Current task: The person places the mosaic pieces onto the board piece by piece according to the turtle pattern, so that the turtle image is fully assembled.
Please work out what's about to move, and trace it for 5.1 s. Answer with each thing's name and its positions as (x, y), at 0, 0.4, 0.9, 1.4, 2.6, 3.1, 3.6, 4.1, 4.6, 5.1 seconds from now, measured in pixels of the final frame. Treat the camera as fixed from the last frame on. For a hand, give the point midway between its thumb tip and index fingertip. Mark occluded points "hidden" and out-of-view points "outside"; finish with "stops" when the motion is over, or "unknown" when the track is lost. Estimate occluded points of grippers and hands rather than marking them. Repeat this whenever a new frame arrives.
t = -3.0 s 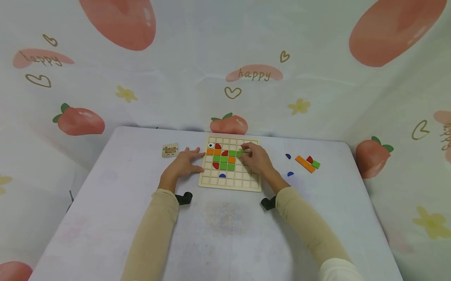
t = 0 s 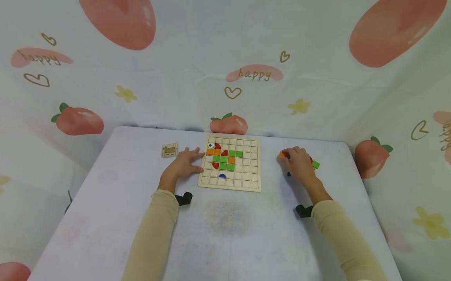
orange square tile: (283, 155) (263, 157) (246, 163) (239, 167) stops
blue semicircle tile: (288, 156) (288, 156) (288, 156) (288, 156) (288, 156) (288, 156) (288, 156) (286, 156) (268, 159) (250, 166)
right hand: (282, 156) (262, 157) (243, 165) (235, 168) (258, 153) (278, 152) (289, 156) (285, 158) (266, 161) (246, 169)

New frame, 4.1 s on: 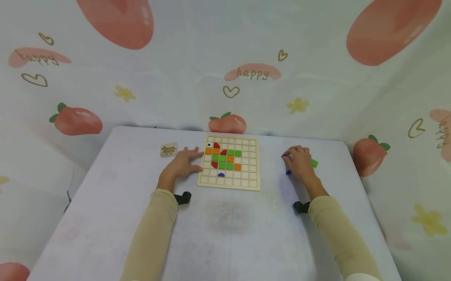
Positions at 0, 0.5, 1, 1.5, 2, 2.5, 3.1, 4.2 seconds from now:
blue semicircle tile: (285, 155) (266, 158) (249, 165) (237, 172) (236, 175) stops
right hand: (283, 157) (265, 160) (245, 168) (234, 175) (234, 179) (238, 170) (255, 158) (300, 161)

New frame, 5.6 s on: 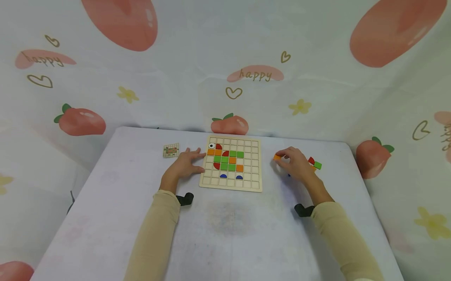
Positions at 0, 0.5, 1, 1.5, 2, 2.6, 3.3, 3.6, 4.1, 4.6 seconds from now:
orange square tile: (277, 158) (256, 159) (242, 160) stops
right hand: (276, 159) (252, 161) (239, 162) (237, 162) (238, 159) (252, 155) (282, 153) (296, 153) (311, 157) (311, 160)

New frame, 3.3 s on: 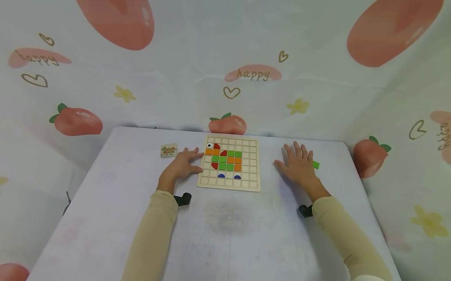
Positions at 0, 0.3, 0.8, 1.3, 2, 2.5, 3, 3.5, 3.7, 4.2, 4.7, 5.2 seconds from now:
red quarter-circle tile: (309, 160) (309, 160) (309, 160) (309, 159) (303, 154) (282, 148) (262, 149) (247, 153) stops
right hand: (280, 153) (294, 152) (308, 156) (309, 160) (302, 156) (280, 149) (259, 150) (243, 154) (242, 155) (242, 155) (244, 153) (251, 152)

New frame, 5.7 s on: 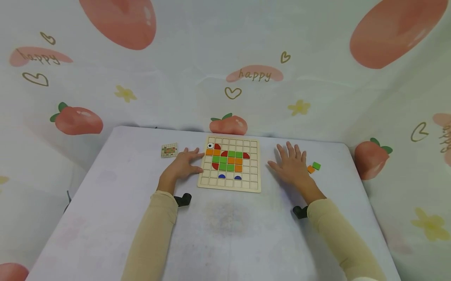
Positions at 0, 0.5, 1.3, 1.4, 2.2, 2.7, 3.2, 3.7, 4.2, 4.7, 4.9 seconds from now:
orange square tile: (311, 169) (311, 169) (310, 169) (311, 169) (298, 161) (272, 158) (252, 161) (247, 162) stops
right hand: (273, 154) (298, 157) (308, 170) (309, 170) (296, 160) (269, 159) (249, 161) (243, 163) (243, 162) (246, 159) (250, 156)

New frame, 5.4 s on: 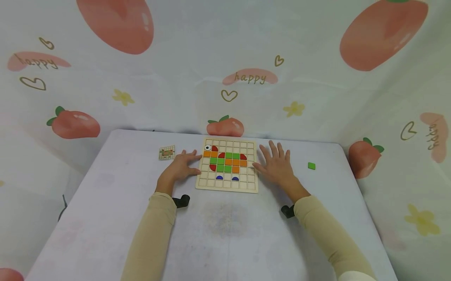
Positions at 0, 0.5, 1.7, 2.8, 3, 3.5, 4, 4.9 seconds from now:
green square tile: (311, 165) (311, 165) (310, 165) (287, 160) (279, 160) (257, 163) (243, 167) (243, 168)
right hand: (256, 155) (274, 154) (309, 166) (286, 161) (277, 162) (254, 165) (240, 169) (241, 170)

